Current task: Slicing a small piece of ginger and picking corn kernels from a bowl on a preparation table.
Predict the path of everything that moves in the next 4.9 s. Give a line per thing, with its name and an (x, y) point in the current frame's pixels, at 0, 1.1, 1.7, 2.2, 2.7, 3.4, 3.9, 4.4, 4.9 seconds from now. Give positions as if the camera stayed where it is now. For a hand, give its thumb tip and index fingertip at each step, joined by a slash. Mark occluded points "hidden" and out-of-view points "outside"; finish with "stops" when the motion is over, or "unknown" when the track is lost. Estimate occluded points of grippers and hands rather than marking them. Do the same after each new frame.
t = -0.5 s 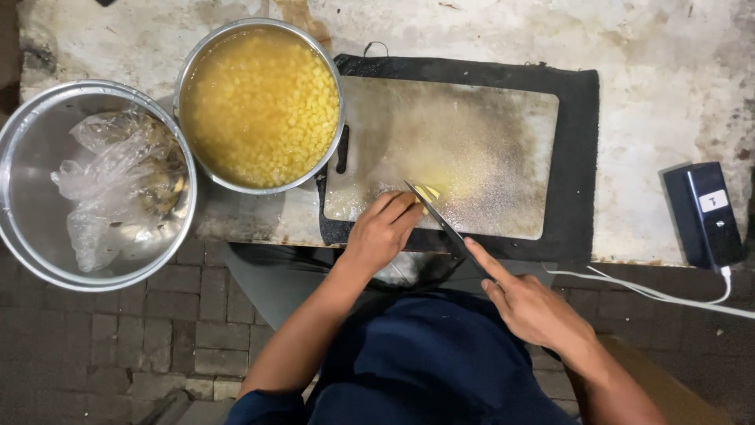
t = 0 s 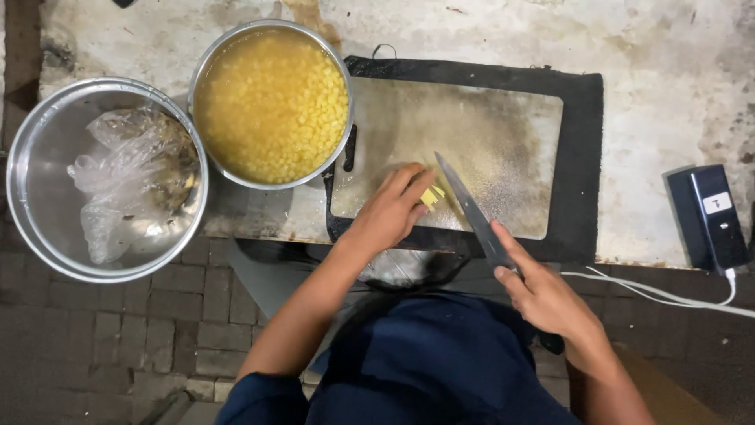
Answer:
kitchen knife with black handle: (490, 242) (460, 235) (458, 231) (442, 226) (441, 234) (453, 248) (417, 229) (495, 245) (489, 237)
small yellow ginger pieces: (432, 196) (426, 205) (426, 206) (424, 207) (422, 197) (420, 192) (373, 161) hidden hidden
left hand: (427, 205)/(434, 173) (427, 216)/(425, 193) (427, 216)/(426, 198) (426, 218)/(424, 206) (423, 220)/(421, 209) (422, 214)/(433, 191) (384, 172)/(364, 144) (368, 156)/(380, 140) (403, 196)/(409, 196)
right hand: (502, 272)/(487, 222) (481, 287)/(472, 234) (482, 279)/(465, 227) (466, 271)/(448, 221) (465, 280)/(447, 230) (463, 278)/(456, 230) (427, 258)/(411, 198) (502, 277)/(503, 219) (493, 272)/(502, 213)

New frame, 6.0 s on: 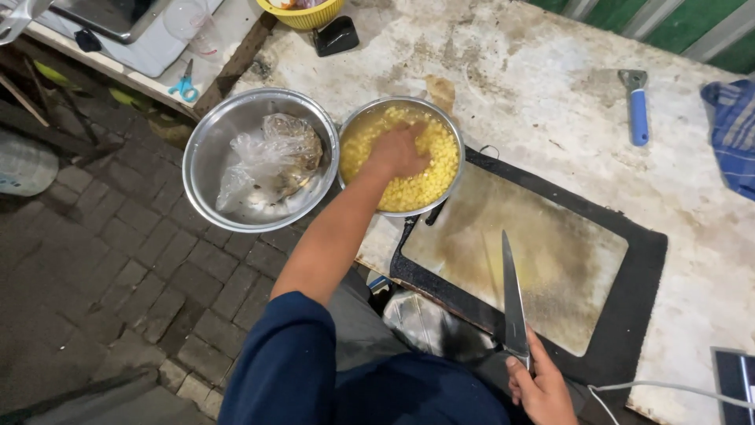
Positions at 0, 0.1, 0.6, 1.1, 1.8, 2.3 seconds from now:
kitchen knife with black handle: (516, 325) (513, 327) (518, 328) (517, 329) (542, 321) (523, 329)
left hand: (431, 153)/(423, 120) (430, 160)/(417, 123) (436, 117)/(406, 143) (426, 162)/(430, 135) (427, 155)/(414, 159) (416, 162)/(410, 160)
right hand: (512, 358)/(527, 323) (511, 358)/(524, 321) (516, 359)/(527, 323) (516, 359)/(523, 321) (534, 348)/(542, 323) (518, 360)/(525, 328)

